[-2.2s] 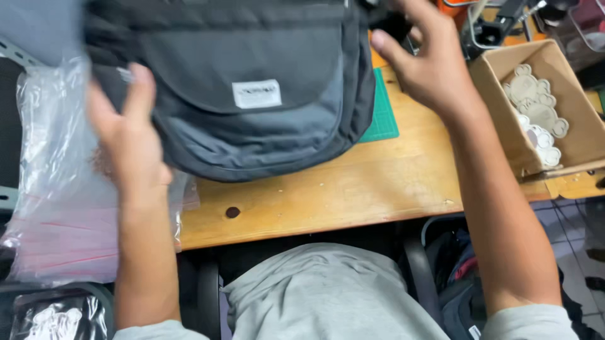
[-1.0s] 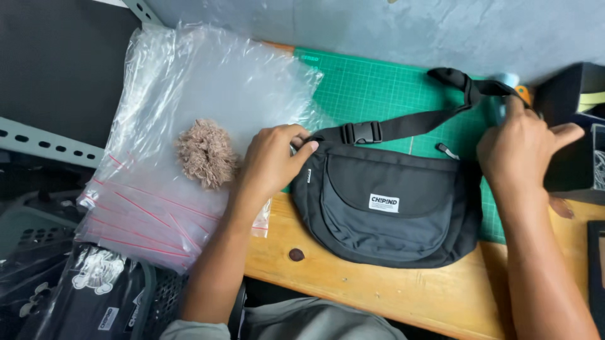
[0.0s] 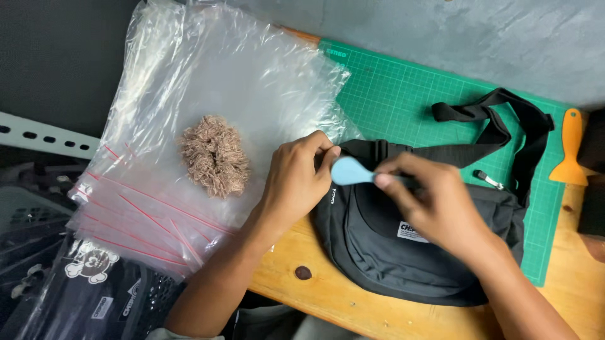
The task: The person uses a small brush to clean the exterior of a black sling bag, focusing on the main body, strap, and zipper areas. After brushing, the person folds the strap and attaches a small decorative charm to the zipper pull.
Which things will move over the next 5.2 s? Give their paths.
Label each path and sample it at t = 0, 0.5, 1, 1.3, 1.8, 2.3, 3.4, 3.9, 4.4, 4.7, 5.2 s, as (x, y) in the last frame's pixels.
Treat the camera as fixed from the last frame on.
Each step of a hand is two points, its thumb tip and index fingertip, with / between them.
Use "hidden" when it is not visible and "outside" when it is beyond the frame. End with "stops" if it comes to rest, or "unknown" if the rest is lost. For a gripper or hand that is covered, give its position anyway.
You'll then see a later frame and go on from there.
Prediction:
black sling bag: (416, 227) (419, 219) (419, 222) (417, 218) (412, 216) (413, 216) (406, 208) (405, 209) (401, 203) stops
small light blue brush: (364, 174) (370, 177) (379, 177) (429, 182) (439, 176) (500, 178) (396, 167) (342, 228) (351, 150) (337, 199) (356, 193)
left hand: (332, 150)/(325, 159) (333, 151)/(326, 158) (351, 179)/(354, 164) (351, 189)/(352, 147) (337, 166)/(336, 124) (331, 151)/(340, 112) (304, 178)/(342, 146) (311, 163)/(322, 143) (314, 161)/(323, 141) (307, 158)/(322, 137) (308, 167)/(326, 133)
right hand: (389, 175)/(390, 177) (393, 181)/(389, 180) (402, 179)/(403, 177) (450, 183)/(444, 184) (451, 177)/(457, 176) (522, 180)/(527, 186) (408, 181)/(409, 186) (351, 215)/(348, 211) (363, 160)/(365, 160) (350, 193)/(351, 194) (369, 190)/(368, 189)

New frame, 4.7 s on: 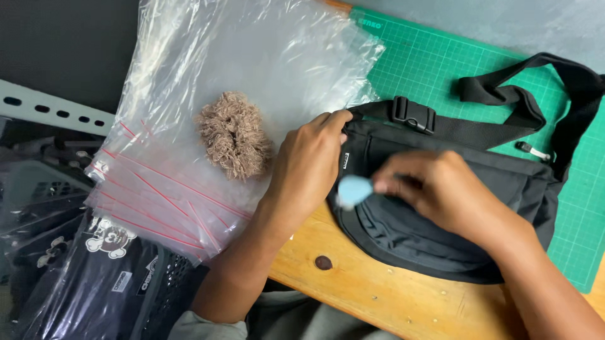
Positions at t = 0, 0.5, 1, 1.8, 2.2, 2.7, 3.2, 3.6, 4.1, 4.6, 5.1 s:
black sling bag: (440, 196) (437, 198) (436, 213) (441, 215) (439, 212) (448, 212) (440, 203) (440, 202) (443, 204) (448, 194) (452, 193)
small light blue brush: (364, 188) (385, 183) (375, 180) (375, 188) (401, 145) (377, 183) (403, 139) (374, 178) (383, 217) (474, 251) (514, 161)
left hand: (332, 143)/(350, 120) (334, 153)/(356, 115) (329, 155)/(371, 118) (337, 153)/(374, 116) (353, 155)/(337, 154) (354, 143)/(349, 153) (344, 141)/(343, 148) (340, 137)/(342, 141) (348, 151)/(364, 141) (361, 162)/(370, 151) (364, 164)/(377, 131)
right hand: (379, 183)/(380, 184) (400, 181)/(398, 179) (390, 178)/(389, 179) (387, 185)/(387, 182) (416, 150)/(414, 145) (391, 177)/(391, 182) (413, 151)/(411, 152) (388, 181)/(390, 184) (400, 210)/(401, 217) (486, 254)/(488, 260) (522, 170)/(528, 173)

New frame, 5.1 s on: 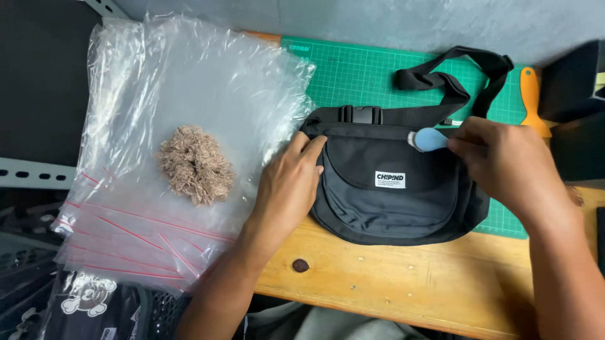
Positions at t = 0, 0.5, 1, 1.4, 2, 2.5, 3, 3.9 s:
black sling bag: (395, 178) (390, 179) (392, 178) (395, 183) (393, 184) (387, 185) stops
small light blue brush: (440, 141) (442, 145) (448, 201) (383, 209) (404, 229) (466, 162) (468, 229) (478, 194)
left hand: (317, 167)/(322, 136) (339, 176)/(333, 140) (355, 180)/(350, 144) (358, 155)/(346, 158) (353, 162)/(339, 169) (385, 207)/(397, 180) (389, 206)/(397, 179) (429, 201)/(413, 204)
right hand: (447, 147)/(452, 148) (458, 149)/(462, 150) (460, 203)/(457, 208) (400, 216)/(385, 201) (424, 227)/(416, 228) (487, 177)/(480, 181) (491, 217)/(483, 228) (495, 203)/(484, 203)

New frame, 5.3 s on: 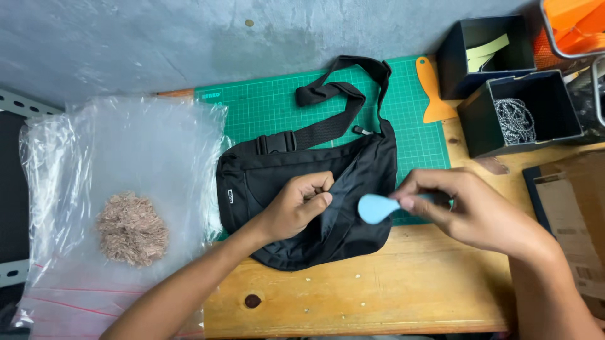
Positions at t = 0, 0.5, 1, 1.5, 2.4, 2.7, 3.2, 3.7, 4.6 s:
black sling bag: (312, 200) (308, 202) (307, 201) (307, 203) (301, 190) (310, 171) (311, 169) (313, 168) (327, 164)
small light blue brush: (387, 206) (372, 232) (365, 221) (356, 225) (380, 167) (353, 207) (395, 158) (366, 245) (332, 235)
left hand: (332, 194)/(313, 201) (317, 186)/(300, 194) (310, 185)/(295, 191) (314, 182)/(297, 191) (347, 219)/(317, 214) (329, 178)/(304, 189) (318, 169)/(307, 183) (335, 193)/(324, 176) (327, 173)/(302, 193)
right hand: (407, 195)/(405, 204) (385, 221)/(379, 224) (383, 212)/(380, 216) (375, 217)/(370, 220) (398, 167)/(394, 161) (380, 202)/(376, 196) (406, 174)/(401, 175) (361, 216)/(377, 231) (359, 232)/(350, 230)

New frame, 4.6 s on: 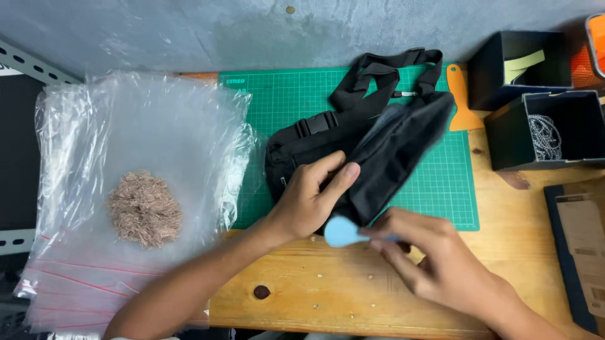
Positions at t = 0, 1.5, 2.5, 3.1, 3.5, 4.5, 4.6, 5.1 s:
black sling bag: (357, 161) (355, 163) (353, 162) (361, 154) (395, 129) (374, 122) (374, 120) (413, 139)
small light blue brush: (354, 233) (349, 228) (378, 190) (445, 156) (422, 193) (358, 236) (366, 242) (494, 152)
left hand: (356, 170)/(327, 187) (337, 158)/(322, 186) (335, 155)/(320, 183) (332, 151)/(322, 178) (369, 212)/(356, 190) (342, 174)/(326, 196) (338, 174)/(321, 194) (342, 233)/(378, 180)
right hand: (384, 232)/(373, 229) (375, 227)/(369, 229) (401, 197)/(397, 203) (434, 180)/(453, 151) (415, 196)/(421, 204) (394, 229)/(377, 235) (395, 238)/(385, 226) (451, 178)/(487, 116)

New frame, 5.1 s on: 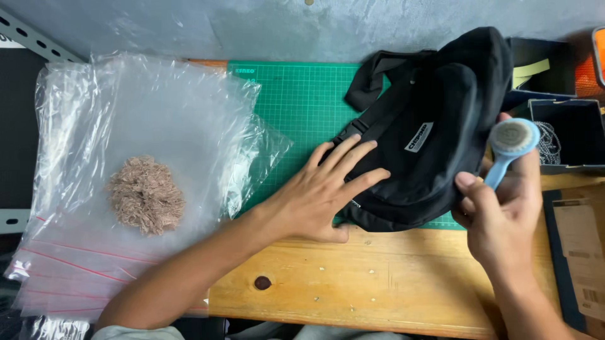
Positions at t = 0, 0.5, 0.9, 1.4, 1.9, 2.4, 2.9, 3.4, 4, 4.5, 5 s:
black sling bag: (425, 137) (387, 145) (370, 136) (364, 131) (376, 126) (369, 132) (369, 128) (370, 131) stops
small light blue brush: (506, 153) (488, 145) (390, 185) (395, 170) (406, 162) (408, 171) (380, 189) (376, 205) (392, 224) (374, 205) (377, 223)
left hand: (347, 227)/(387, 176) (342, 214)/(340, 186) (368, 171)/(372, 157) (355, 179)/(376, 145) (355, 187)/(364, 170) (347, 204)/(359, 189) (351, 199)/(359, 184) (344, 197)/(354, 189) (349, 192)/(350, 191) (351, 192)/(351, 191) (362, 189)/(355, 186)
right hand: (462, 176)/(500, 117) (462, 165)/(459, 128) (413, 198)/(404, 179) (410, 186)/(406, 163) (417, 180)/(413, 158) (417, 181)/(409, 163) (393, 201)/(386, 181) (394, 216)/(375, 200) (411, 221)/(394, 220) (392, 205)/(370, 200) (377, 232)/(376, 200)

